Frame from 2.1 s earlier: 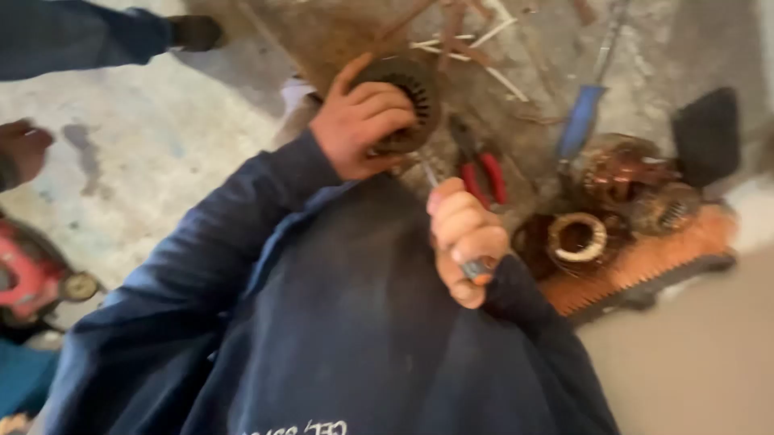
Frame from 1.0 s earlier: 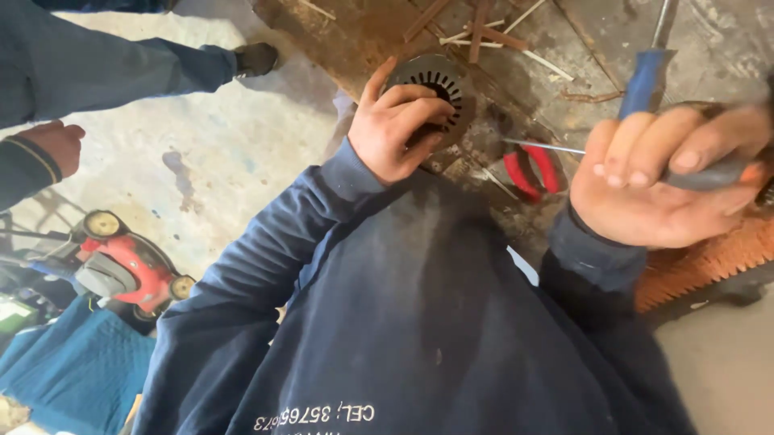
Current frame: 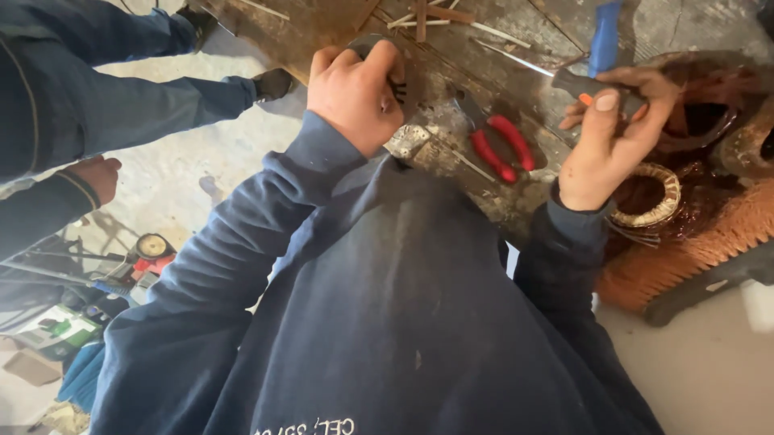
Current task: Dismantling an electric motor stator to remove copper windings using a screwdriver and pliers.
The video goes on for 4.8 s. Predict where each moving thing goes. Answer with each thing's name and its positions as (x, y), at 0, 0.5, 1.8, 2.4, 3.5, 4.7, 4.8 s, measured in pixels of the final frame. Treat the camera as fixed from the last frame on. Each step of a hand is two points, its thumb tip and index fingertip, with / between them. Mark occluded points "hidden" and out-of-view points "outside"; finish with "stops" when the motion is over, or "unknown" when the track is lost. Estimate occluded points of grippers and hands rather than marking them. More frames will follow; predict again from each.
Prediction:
round slotted metal stator core: (375, 73) (380, 88) (329, 142) (360, 120) (364, 124) (350, 119) (349, 120)
grey and orange screwdriver: (571, 82) (509, 68) (488, 59) stops
red-handled pliers: (491, 137) (491, 137) (489, 132) (478, 162) (436, 137) (516, 139) (494, 122)
left hand: (385, 98)/(394, 74) (367, 92)/(361, 76) (344, 114)/(358, 105) (364, 159)/(376, 88) (376, 139)/(380, 65) (372, 169)/(381, 78) (371, 163)/(369, 80)
right hand: (610, 93)/(620, 86) (525, 114)/(554, 85) (455, 131)/(507, 97) (471, 177)/(537, 130) (362, 131)/(401, 112) (458, 144)/(487, 123) (444, 135)/(471, 111)

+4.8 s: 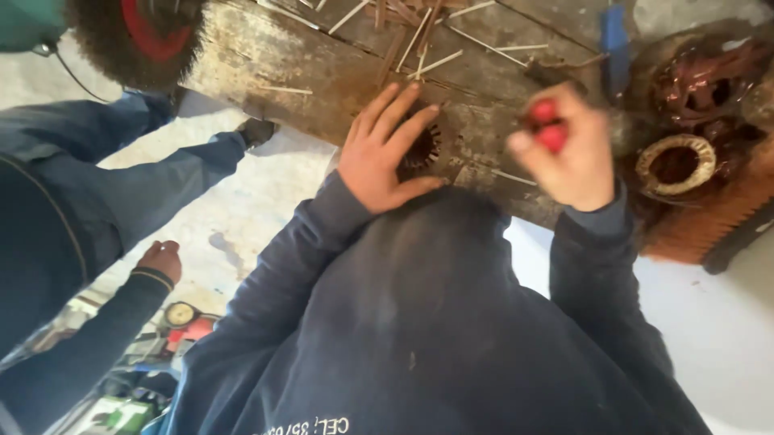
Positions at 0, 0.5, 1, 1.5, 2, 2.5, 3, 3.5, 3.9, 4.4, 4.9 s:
round slotted metal stator core: (415, 145) (411, 150) (409, 143) (417, 142) (414, 147) (412, 149) (409, 144) (423, 145) (425, 138) (428, 131) (433, 125)
grey and orange screwdriver: (532, 69) (532, 69) (567, 132) (551, 158) (547, 155) (523, 154) (566, 152) (551, 144) (563, 139) (557, 132) (557, 127)
red-handled pliers: (542, 126) (502, 144) stops
left hand: (437, 180)/(433, 106) (419, 145)/(427, 127) (425, 171)/(434, 112) (425, 173)/(438, 124) (423, 193)/(442, 108) (420, 186)/(436, 100) (423, 156)/(414, 146) (431, 154)/(417, 153) (432, 147)/(419, 145) (422, 139)/(417, 144) (433, 129)/(431, 132)
right hand: (510, 144)/(530, 118) (535, 115)/(548, 94) (582, 144)/(596, 130) (565, 167)/(576, 156) (567, 162)/(573, 150) (552, 160)/(534, 148) (577, 171)/(596, 163) (560, 161)/(576, 146) (573, 152)/(588, 134) (572, 148)/(585, 130) (569, 140)/(585, 123)

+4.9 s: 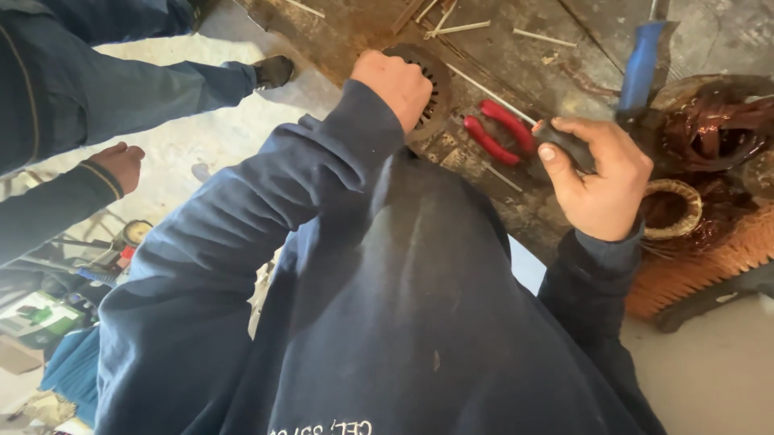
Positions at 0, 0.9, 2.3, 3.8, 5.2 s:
round slotted metal stator core: (411, 92) (400, 111) (368, 116) (388, 133) (381, 123)
grey and orange screwdriver: (536, 126) (567, 118) (425, 202) (413, 210) (419, 247)
right hand: (544, 143)/(565, 128) (572, 145)/(599, 122) (399, 196)/(420, 183) (398, 253)/(403, 207) (406, 282)/(423, 257)

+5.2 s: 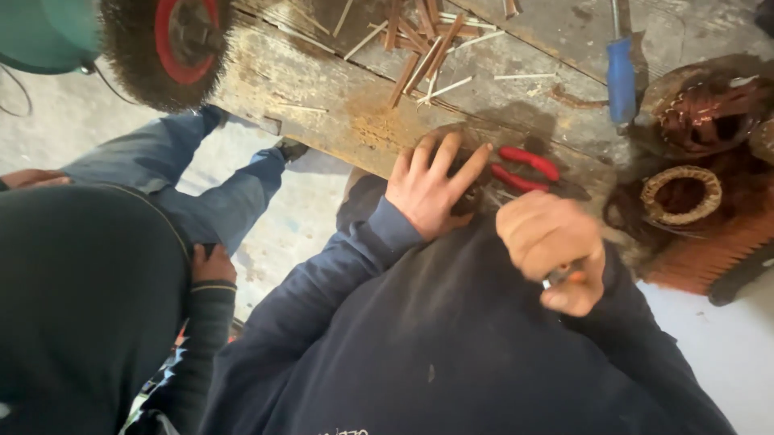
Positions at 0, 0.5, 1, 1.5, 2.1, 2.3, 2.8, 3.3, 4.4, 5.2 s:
round slotted metal stator core: (455, 175) (464, 168) (471, 166) (463, 173) (464, 162) (464, 163) (476, 161) (471, 160) (462, 161) (458, 168)
grey and orange screwdriver: (547, 263) (644, 227) (605, 215) (574, 241) (519, 210) (516, 213) (537, 200) (520, 199) (496, 218) (667, 218)
left hand: (467, 215)/(488, 145) (484, 202)/(482, 128) (495, 199)/(485, 122) (472, 165)/(485, 136) (458, 159)/(482, 129) (461, 157)/(482, 125) (466, 159)/(488, 126) (467, 161)/(485, 127) (485, 179)/(484, 140) (478, 193)/(487, 136)
right hand: (550, 291)/(546, 272) (738, 314)/(655, 280) (684, 273)/(623, 241) (609, 297)/(578, 267) (524, 236)/(518, 220) (506, 215)/(510, 201) (533, 246)/(521, 217) (522, 231)/(520, 219) (496, 248)/(504, 236) (617, 254)/(599, 244)

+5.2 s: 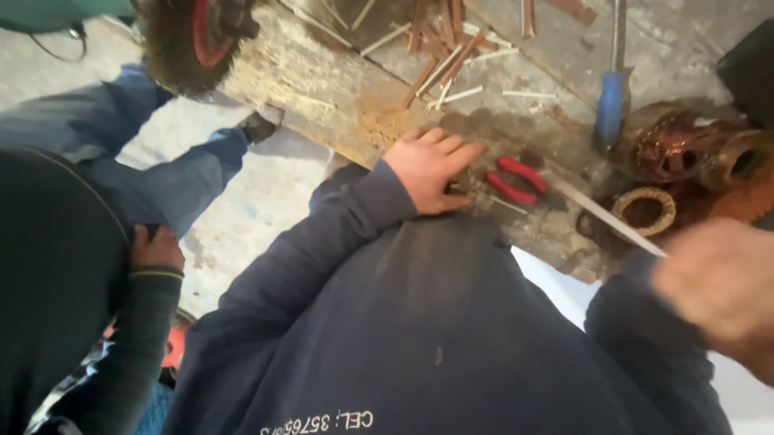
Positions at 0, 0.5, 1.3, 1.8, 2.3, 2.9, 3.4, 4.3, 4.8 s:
round slotted metal stator core: (447, 176) (449, 175) (448, 175) (447, 175) (441, 170) (428, 162) (434, 163) (431, 175) (425, 173)
grey and orange screwdriver: (653, 249) (578, 179) (597, 143) (582, 126) (574, 101) (629, 141) (622, 154) (611, 161) (577, 160)
left hand: (464, 203)/(480, 149) (458, 197)/(479, 154) (456, 191)/(472, 153) (457, 190)/(471, 152) (442, 173)/(439, 170) (420, 165)/(411, 164) (384, 137)/(381, 117) (441, 166)/(448, 154) (437, 175)/(440, 147)
right hand: (606, 278)/(585, 266) (643, 195)/(580, 200) (668, 158)/(621, 122) (654, 131)/(616, 96) (649, 93)/(599, 80) (715, 137)/(648, 125) (715, 158)/(644, 140) (703, 169)/(649, 147) (644, 153)/(596, 150)

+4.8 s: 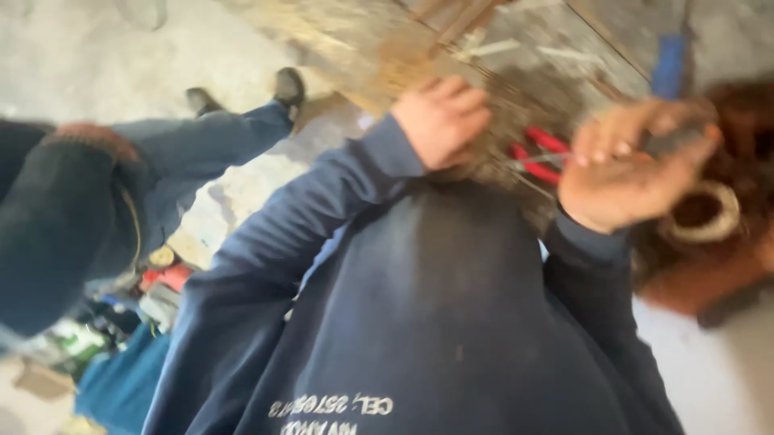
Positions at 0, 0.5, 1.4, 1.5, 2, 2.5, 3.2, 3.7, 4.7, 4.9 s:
round slotted metal stator core: (457, 147) (448, 156) (458, 147) (458, 147) (453, 154) (453, 142) (452, 128) (456, 130) (452, 132) (446, 133)
grey and orange screwdriver: (629, 149) (610, 128) (596, 131) (593, 129) (593, 125) (581, 124) (591, 135) (635, 126) (608, 55) (532, 151)
left hand: (468, 150)/(477, 120) (464, 143)/(473, 132) (483, 138)/(488, 128) (485, 137)/(488, 127) (479, 139)/(488, 125) (467, 146)/(483, 121) (458, 129)/(466, 103) (453, 121)/(472, 100) (440, 118)/(478, 108) (437, 119)/(478, 105)
right hand: (709, 149)/(653, 140) (694, 110)/(650, 111) (675, 104)/(629, 109) (671, 100)/(626, 104) (665, 96)/(624, 96) (653, 90)/(613, 94) (641, 143)/(591, 129) (762, 143)/(664, 118) (730, 29)/(632, 34) (570, 198)/(521, 141)

